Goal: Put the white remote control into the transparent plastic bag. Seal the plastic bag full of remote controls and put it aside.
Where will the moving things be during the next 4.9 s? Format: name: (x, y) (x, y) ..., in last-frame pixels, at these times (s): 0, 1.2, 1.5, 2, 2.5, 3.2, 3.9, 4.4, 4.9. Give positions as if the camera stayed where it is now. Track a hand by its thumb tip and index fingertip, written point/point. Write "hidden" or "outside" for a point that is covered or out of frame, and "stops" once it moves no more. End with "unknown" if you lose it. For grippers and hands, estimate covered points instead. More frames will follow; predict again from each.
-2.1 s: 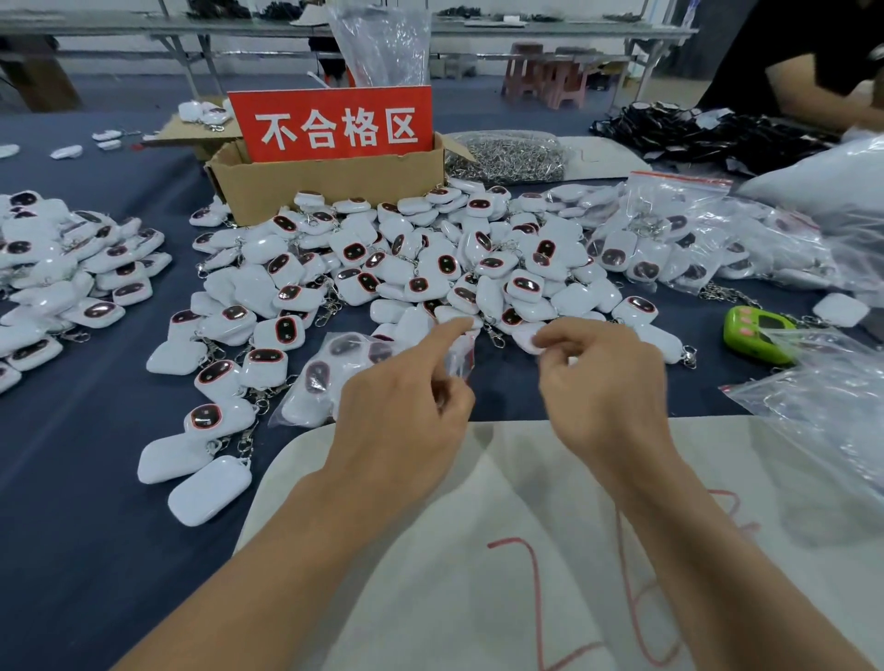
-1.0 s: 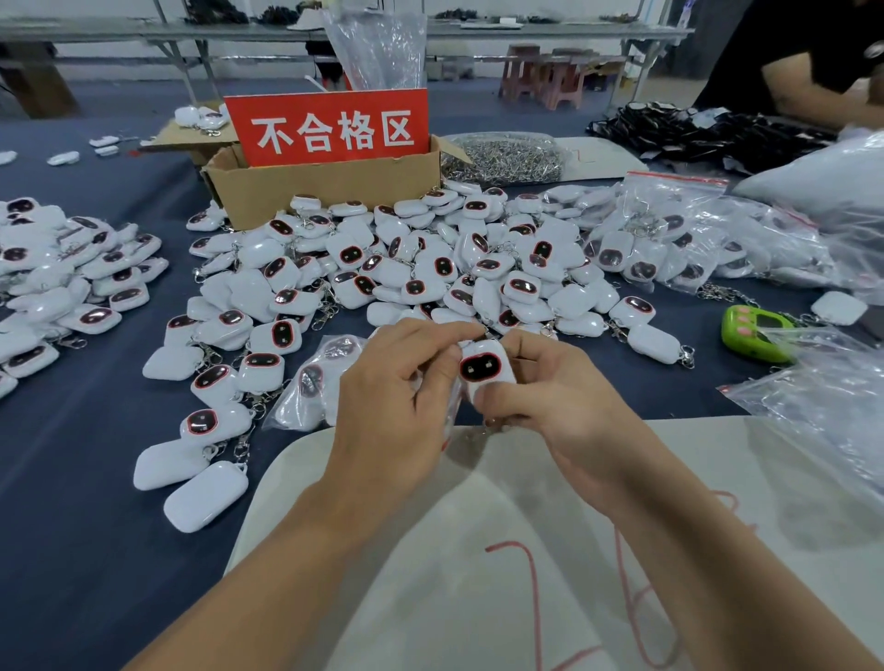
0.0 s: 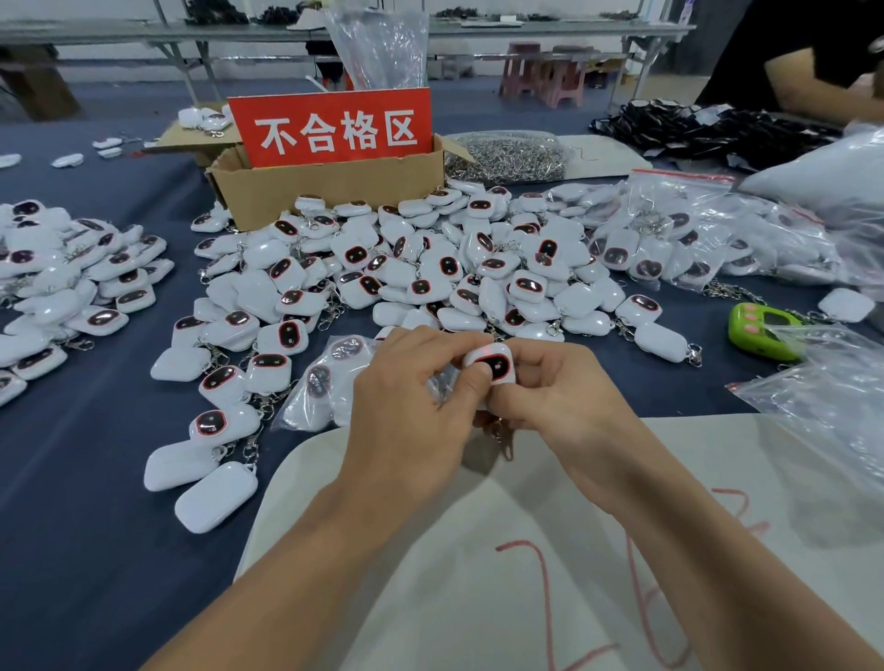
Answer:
clear zip bag full of remotes: (331, 383) (333, 381) (343, 374) (342, 376) (460, 286) (561, 328) (571, 342) (571, 358) (571, 350)
left hand: (482, 361)/(492, 336) (480, 336)/(467, 394) (464, 387)/(477, 334) (446, 348)/(466, 284) (426, 187)/(458, 143) (493, 285)/(505, 245) (535, 287)/(546, 259) (544, 290)/(553, 292) (547, 291)/(553, 291)
right hand: (479, 396)/(461, 373) (502, 367)/(498, 360) (524, 361)/(525, 350) (493, 376)/(452, 367) (499, 255)/(510, 234) (605, 271)/(606, 285) (581, 287)/(580, 289) (558, 297)/(568, 290) (567, 287)/(581, 289)

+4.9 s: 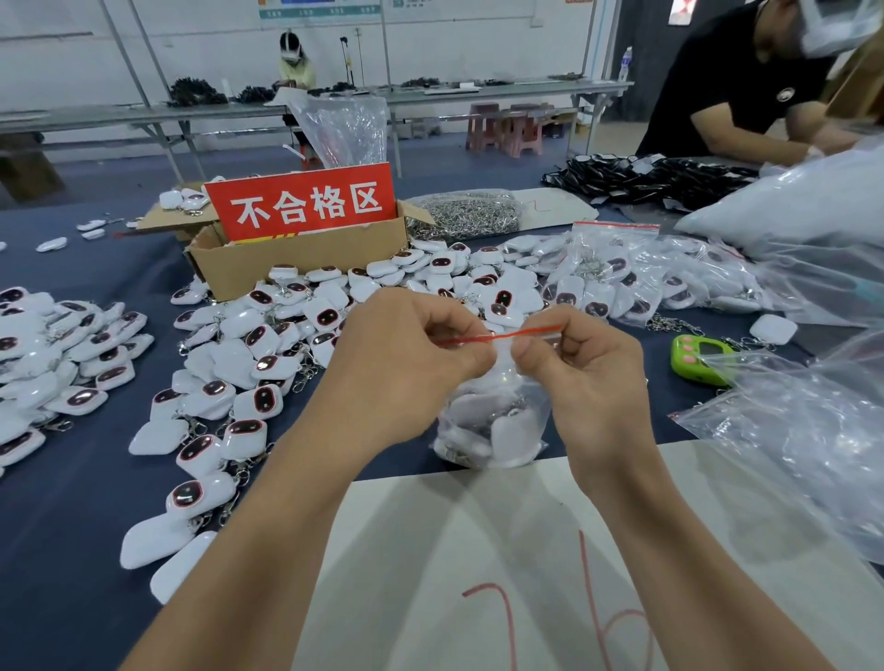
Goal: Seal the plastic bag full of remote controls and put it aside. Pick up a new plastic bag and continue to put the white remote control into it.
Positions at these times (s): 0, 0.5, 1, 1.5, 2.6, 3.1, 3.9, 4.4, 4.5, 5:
clear zip bag full of remotes: (493, 404) (492, 398) (494, 391) (509, 379) (670, 298) (617, 293) (624, 284) stops
clear zip bag with red strip: hidden hidden hidden hidden hidden (748, 429) (611, 394) (441, 332) (421, 356) (408, 372)
large clear bag of empty bags: (801, 443) (801, 443) (801, 443) (801, 443) (876, 475) (865, 465) (787, 493) stops
left hand: (487, 346)/(490, 347) (481, 343)/(473, 339) (461, 334)/(454, 329) (470, 317)/(474, 307) (642, 272)/(631, 299) (581, 254)/(581, 253) (621, 361)/(635, 378) (449, 378)/(455, 381) (460, 421)/(463, 429) (473, 418)/(460, 422)
right hand: (505, 341)/(510, 345) (520, 344)/(518, 355) (547, 326)/(529, 341) (568, 312)/(556, 326) (713, 445)/(746, 389) (695, 465)/(711, 395) (613, 365)/(591, 355) (460, 353)/(458, 371) (459, 388)/(463, 412) (479, 417)/(442, 405)

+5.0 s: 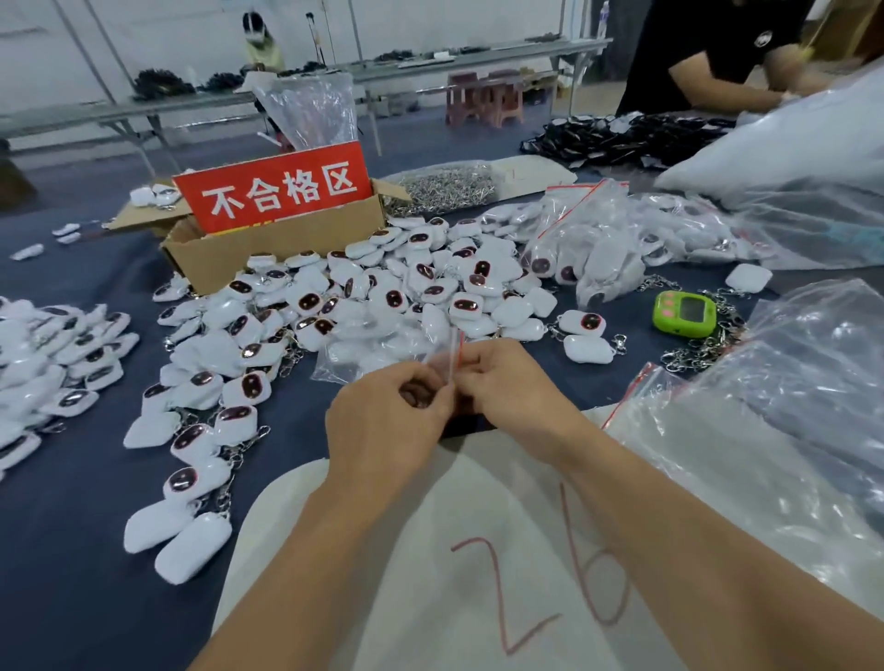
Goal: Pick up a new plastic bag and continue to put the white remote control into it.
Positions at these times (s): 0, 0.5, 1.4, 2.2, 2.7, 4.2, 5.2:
clear zip bag with red strip: (387, 346) (377, 337) (334, 393) (308, 389) stops
white keychain remote: hidden hidden hidden (473, 378) (443, 356) (446, 359) (455, 364)
left hand: (454, 385)/(442, 390) (417, 370)/(420, 379) (454, 412)/(443, 301) (467, 379)/(458, 335) (445, 355)/(450, 337) (437, 356)/(468, 349) (455, 381)/(467, 331)
right hand: (462, 385)/(425, 376) (473, 369)/(435, 370) (448, 355)/(451, 386) (484, 354)/(462, 330) (453, 364)/(432, 345) (454, 390)/(434, 345) (464, 356)/(449, 351)

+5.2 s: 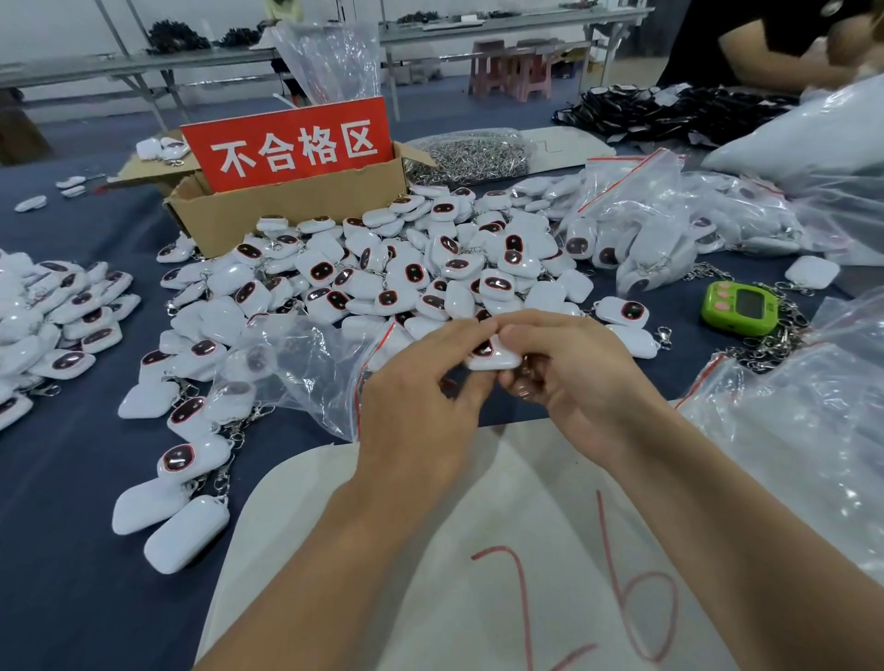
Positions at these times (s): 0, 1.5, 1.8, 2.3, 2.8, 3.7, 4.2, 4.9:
clear zip bag with red strip: (311, 369) (328, 310) (369, 339) (314, 269) (333, 348) (341, 349) stops
white keychain remote: (490, 351) (454, 334) (409, 348) (341, 368) (281, 386) stops
white keychain remote: hidden hidden hidden hidden hidden (489, 338) (474, 353) (464, 351)
left hand: (482, 369)/(500, 313) (358, 343)/(366, 299) (460, 344)/(480, 283) (283, 287)/(293, 233) (401, 353)/(382, 297) (444, 347)/(459, 336) (456, 348)/(466, 352) (445, 331)/(454, 347)
right hand: (494, 341)/(477, 334) (471, 331)/(472, 336) (462, 346)/(449, 348) (495, 355)/(470, 295) (469, 377)/(441, 311) (486, 347)/(478, 322) (481, 349)/(463, 348) (471, 382)/(456, 334)

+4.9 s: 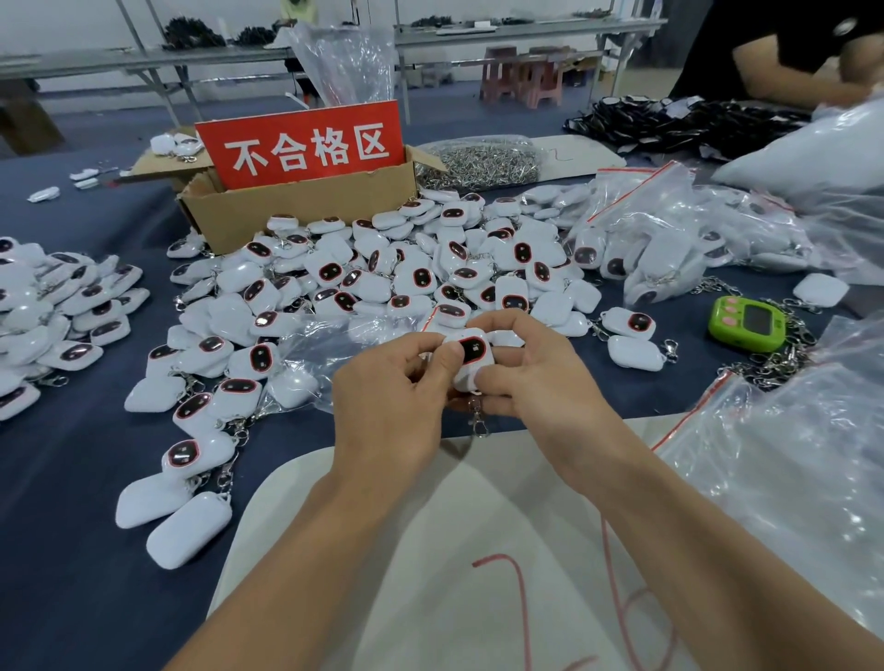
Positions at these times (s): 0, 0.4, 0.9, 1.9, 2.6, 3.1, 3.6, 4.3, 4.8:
clear zip bag with red strip: (352, 349) (352, 349) (346, 349) (347, 347) (368, 345) (376, 356) (372, 360) (364, 362) (360, 361)
white keychain remote: (291, 386) (291, 386) (291, 386) (291, 386) (318, 385) (336, 385) stops
white keychain remote: (471, 357) (476, 355) (471, 359) (490, 337) (443, 324) hidden hidden hidden hidden
white keychain remote: hidden hidden hidden hidden hidden (502, 360) (493, 355) (484, 352) (470, 358)
left hand: (453, 337)/(461, 353) (468, 342)/(464, 340) (463, 364)/(455, 354) (425, 341)/(398, 298) (407, 335)/(417, 268) (457, 358)/(477, 307) (479, 350)/(486, 333) (477, 355)/(479, 339) (465, 350)/(460, 361)
right hand: (478, 389)/(464, 340) (490, 362)/(496, 337) (493, 363)/(492, 351) (503, 321)/(512, 351) (497, 340)/(478, 310) (508, 377)/(489, 363) (504, 315)/(491, 321) (487, 344)/(482, 343) (473, 354)/(466, 352)

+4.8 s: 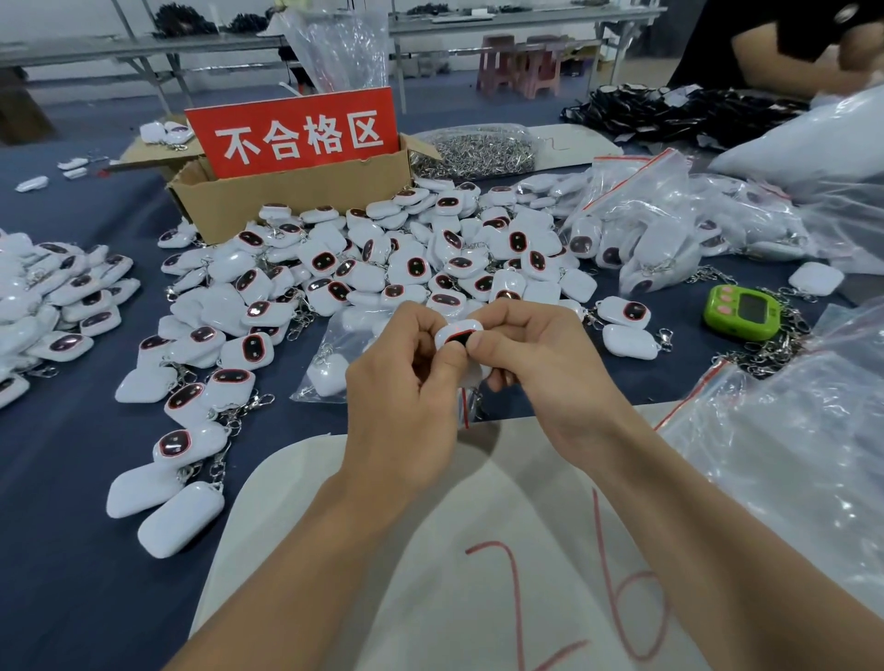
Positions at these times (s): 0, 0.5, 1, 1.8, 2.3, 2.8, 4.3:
white keychain remote: (463, 346) (466, 338) (475, 330) (486, 335) (492, 325) hidden hidden
left hand: (457, 338)/(453, 349) (462, 330)/(458, 343) (466, 336)/(461, 338) (482, 340)/(485, 307) (487, 356)/(456, 302) (448, 339)/(454, 263) (459, 338)/(468, 311)
right hand: (466, 343)/(459, 340) (468, 363)/(454, 328) (474, 337)/(483, 314) (500, 305)/(482, 320) (513, 315)/(512, 336) (470, 365)/(428, 346) (489, 346)/(469, 327)

